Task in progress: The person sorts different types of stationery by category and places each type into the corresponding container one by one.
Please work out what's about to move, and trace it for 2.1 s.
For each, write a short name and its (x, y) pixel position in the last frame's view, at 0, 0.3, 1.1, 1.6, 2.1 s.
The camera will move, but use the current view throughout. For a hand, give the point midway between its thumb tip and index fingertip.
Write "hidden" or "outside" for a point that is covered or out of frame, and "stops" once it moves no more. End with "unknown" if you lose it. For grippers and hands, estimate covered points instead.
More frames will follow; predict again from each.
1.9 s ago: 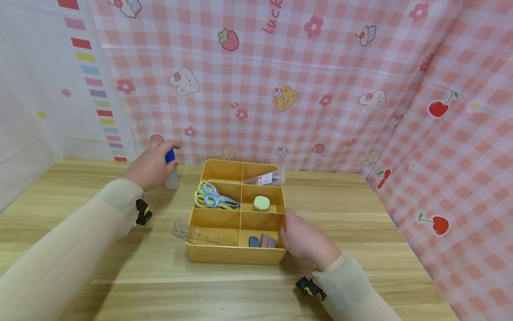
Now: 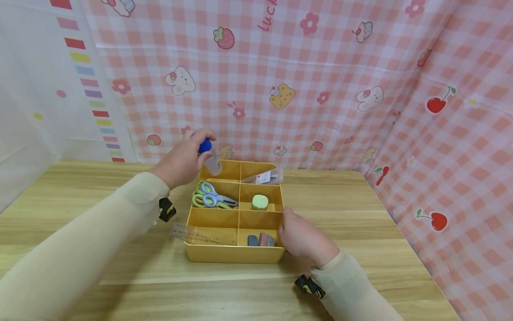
clear glue bottle with blue cap: (211, 157) (211, 162) (215, 168) (218, 169) (220, 169)
left hand: (215, 147) (216, 151) (222, 160) (227, 162) (230, 160)

